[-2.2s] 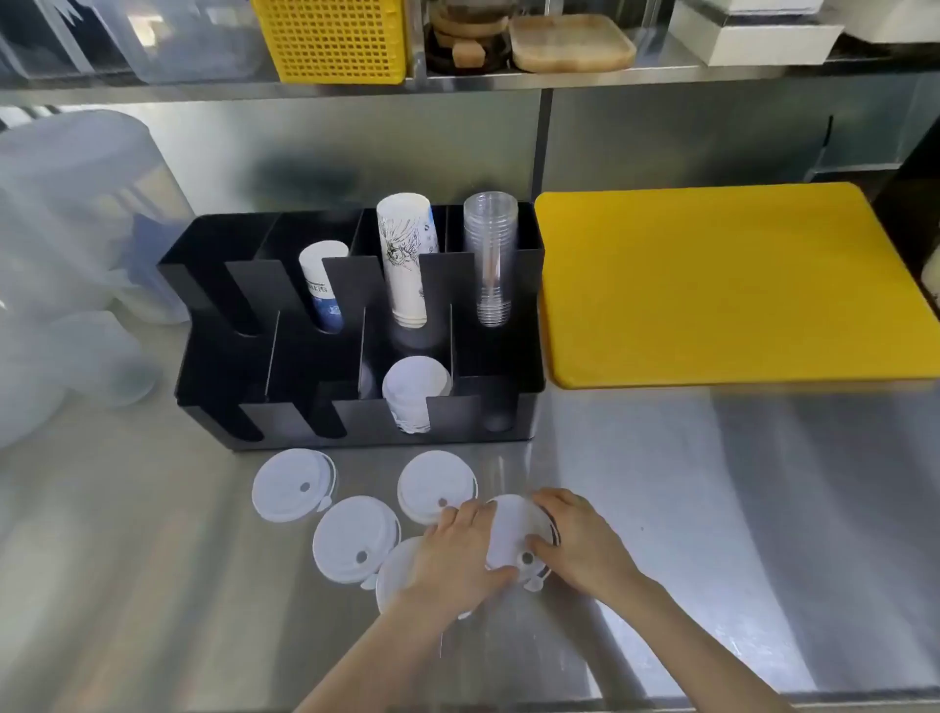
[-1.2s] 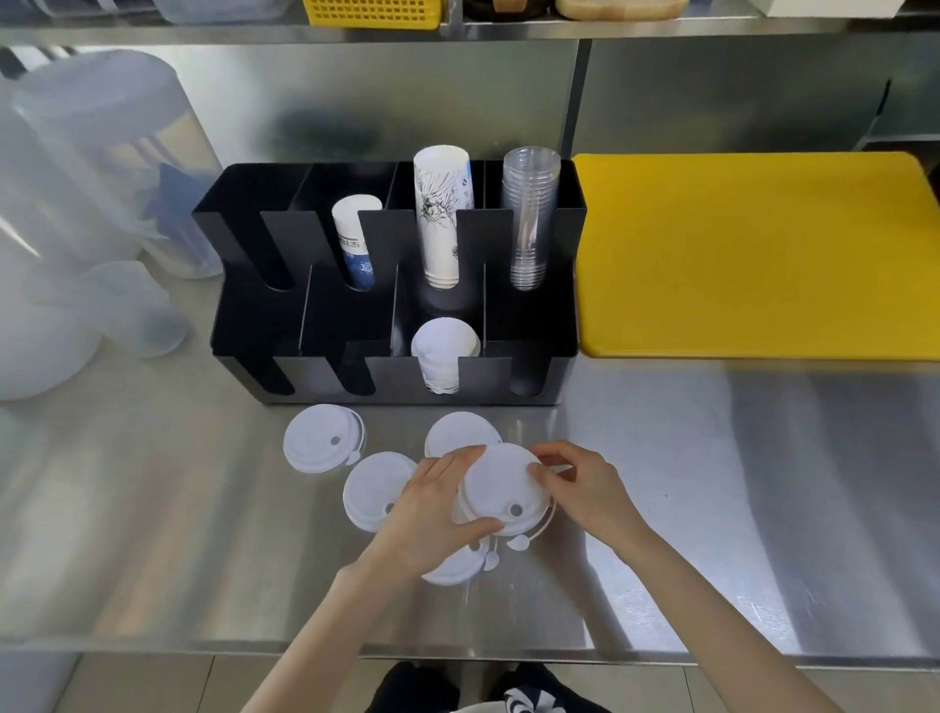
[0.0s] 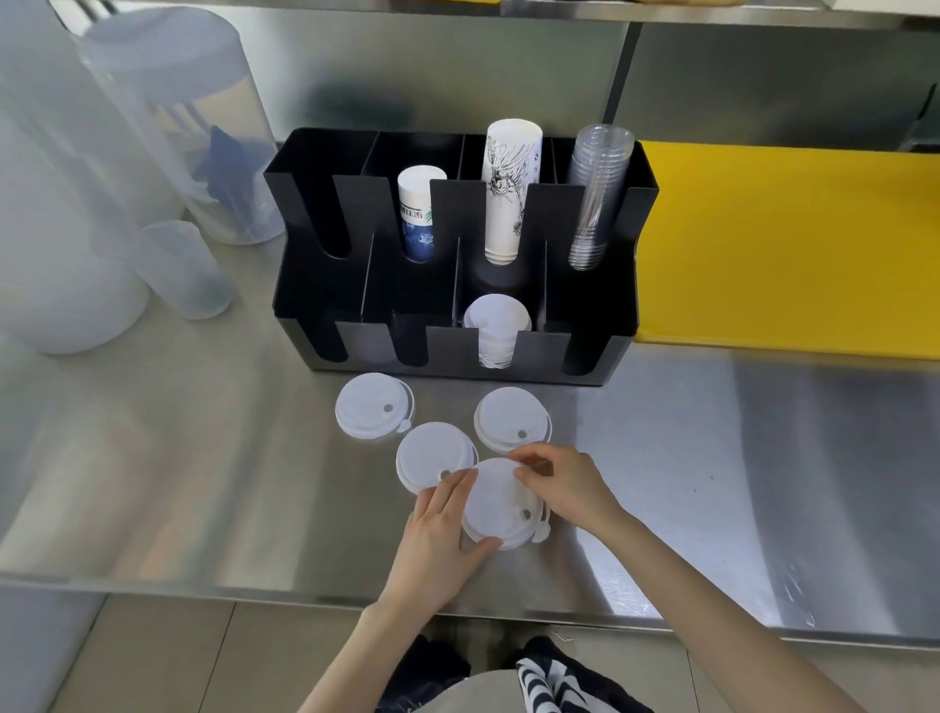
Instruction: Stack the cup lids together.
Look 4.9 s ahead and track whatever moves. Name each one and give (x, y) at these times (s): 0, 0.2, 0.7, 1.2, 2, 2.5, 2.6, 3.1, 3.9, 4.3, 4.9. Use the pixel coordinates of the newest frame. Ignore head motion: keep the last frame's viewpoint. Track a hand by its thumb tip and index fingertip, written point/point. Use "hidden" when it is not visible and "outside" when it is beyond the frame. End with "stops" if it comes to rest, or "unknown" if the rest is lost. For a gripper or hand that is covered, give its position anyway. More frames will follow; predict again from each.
white cup lid: (511, 419) (511, 419) (511, 419) (511, 419) (516, 418) (516, 417) (515, 413) (509, 443) (500, 499) stops
left hand: (500, 525)/(475, 456) (500, 524)/(473, 458) (506, 522)/(475, 459) (498, 486)/(473, 436) (513, 434)/(497, 384) (517, 436)/(491, 383) (519, 435)/(490, 380) (480, 427)/(473, 410) (470, 492)/(464, 474) (468, 498)/(465, 478) (462, 495)/(470, 469)
right hand: (520, 465)/(508, 449) (520, 467)/(510, 452) (525, 474)/(516, 460) (541, 447)/(535, 437) (538, 416)/(541, 400) (541, 418)/(540, 403) (541, 413)/(540, 400) (542, 434)/(537, 415) (528, 481)/(521, 463) (527, 484)/(520, 465) (527, 489)/(524, 469)

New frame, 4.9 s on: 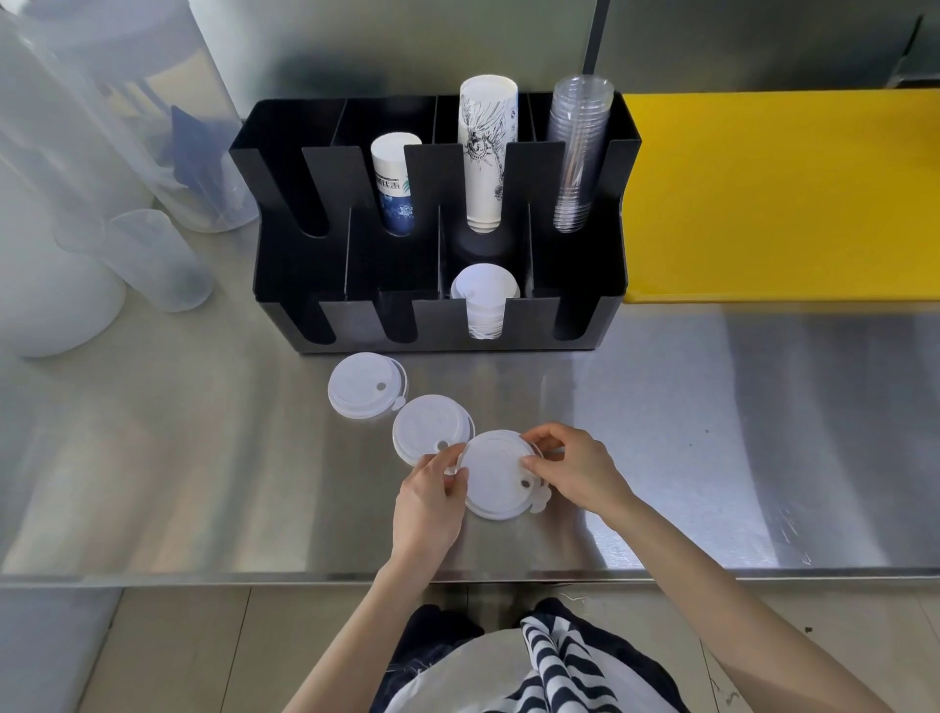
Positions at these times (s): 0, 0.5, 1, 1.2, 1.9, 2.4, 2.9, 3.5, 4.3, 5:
white cup lid: (432, 428) (432, 428) (432, 428) (432, 428) (432, 428) (422, 423) (416, 412) (407, 429) (491, 449) (494, 461)
left hand: (461, 466)/(466, 440) (455, 461)/(466, 431) (459, 454)/(467, 425) (460, 454)/(467, 428) (445, 451)/(442, 432) (437, 449)/(395, 399) (422, 443)/(392, 390) (392, 411)/(395, 401) (455, 442)/(459, 460) (458, 458)/(457, 470)
right hand: (525, 455)/(521, 436) (520, 457)/(520, 435) (522, 460)/(526, 438) (524, 457)/(525, 440) (516, 427)/(518, 416) (461, 403)/(456, 395) (455, 401)/(443, 387) (442, 412)/(431, 386) (523, 431)/(522, 420) (524, 444)/(521, 434)

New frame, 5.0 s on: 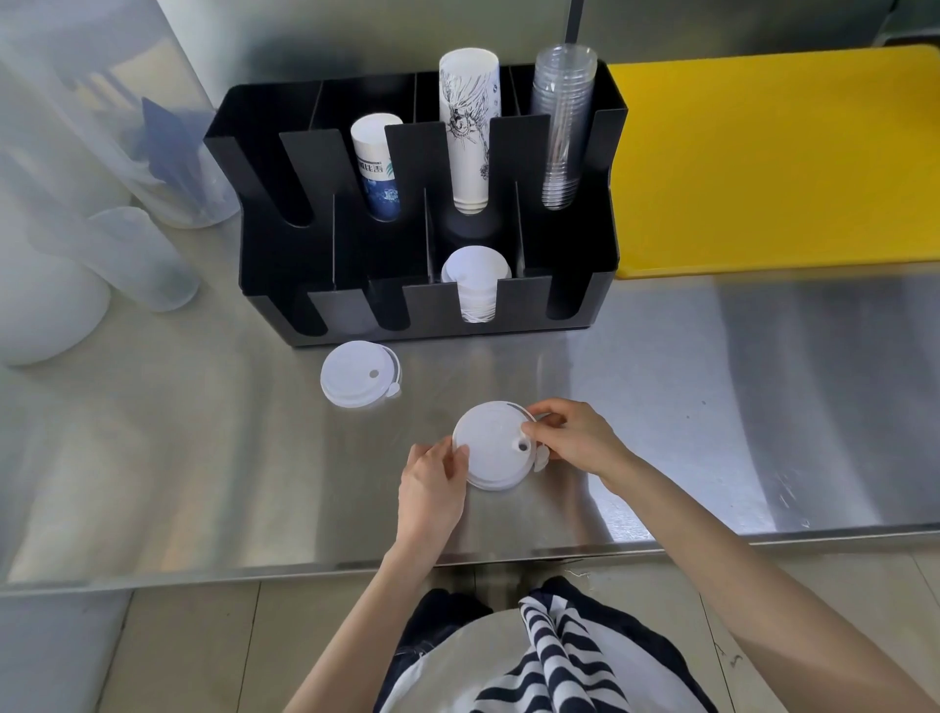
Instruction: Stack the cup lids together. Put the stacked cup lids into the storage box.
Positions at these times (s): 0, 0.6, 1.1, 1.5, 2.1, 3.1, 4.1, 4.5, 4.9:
white cup lid: (493, 442) (484, 439) (484, 438) (479, 434) (474, 432) (477, 422) (481, 429) stops
white cup lid: (360, 373) (360, 373) (360, 373) (360, 373) (360, 373) (360, 373) (362, 369) (358, 370) (392, 374)
left hand: (458, 442)/(457, 455) (447, 439)/(448, 427) (445, 442)/(448, 414) (441, 415)/(445, 397) (443, 441)/(442, 437) (445, 412)/(446, 397) (366, 380)/(329, 345) (370, 383)/(326, 346) (398, 392)/(362, 340)
right hand: (522, 424)/(519, 415) (514, 418)/(511, 410) (510, 415)/(506, 396) (502, 428)/(511, 414) (497, 398)/(495, 396) (504, 406)/(508, 405) (399, 356)/(403, 341) (383, 361)/(377, 353) (398, 341)/(403, 328)

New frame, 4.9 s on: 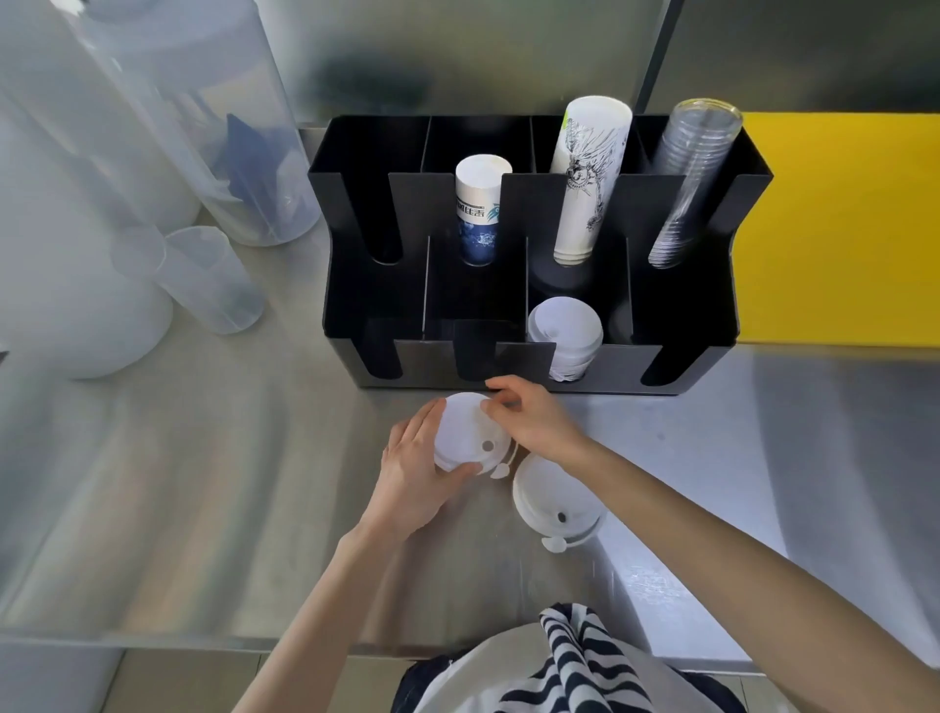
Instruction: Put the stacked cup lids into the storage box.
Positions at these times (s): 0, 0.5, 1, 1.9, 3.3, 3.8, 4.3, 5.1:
white cup lid: (472, 432) (544, 451) (560, 485) (559, 485) (556, 443) (566, 417) (568, 373) (569, 298)
left hand: (482, 457)/(443, 393) (538, 485)/(518, 413) (546, 514)/(538, 445) (562, 513)/(539, 450) (525, 439)/(519, 423) (530, 416)/(523, 404) (539, 374)/(519, 339) (563, 333)/(547, 250)
right hand: (483, 399)/(484, 381) (574, 429)/(570, 419) (593, 474)/(590, 461) (593, 469)/(595, 453) (593, 448)/(591, 437) (567, 471)/(557, 485) (571, 423)/(566, 442) (560, 346)/(543, 361)

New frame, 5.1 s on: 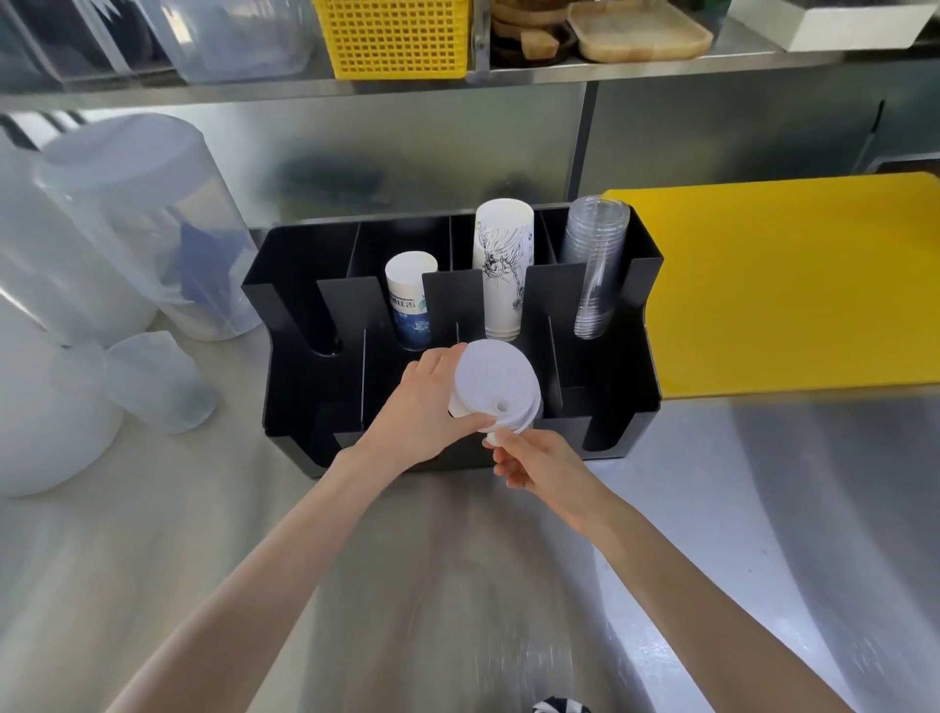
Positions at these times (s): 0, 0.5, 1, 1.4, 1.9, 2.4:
white cup lid: (493, 382) (505, 378) (512, 370) (510, 378) (509, 387) (509, 392)
left hand: (492, 416)/(472, 337) (509, 404)/(495, 333) (511, 397)/(499, 329) (510, 400)/(489, 338) (505, 409)/(494, 344) (499, 411)/(493, 354)

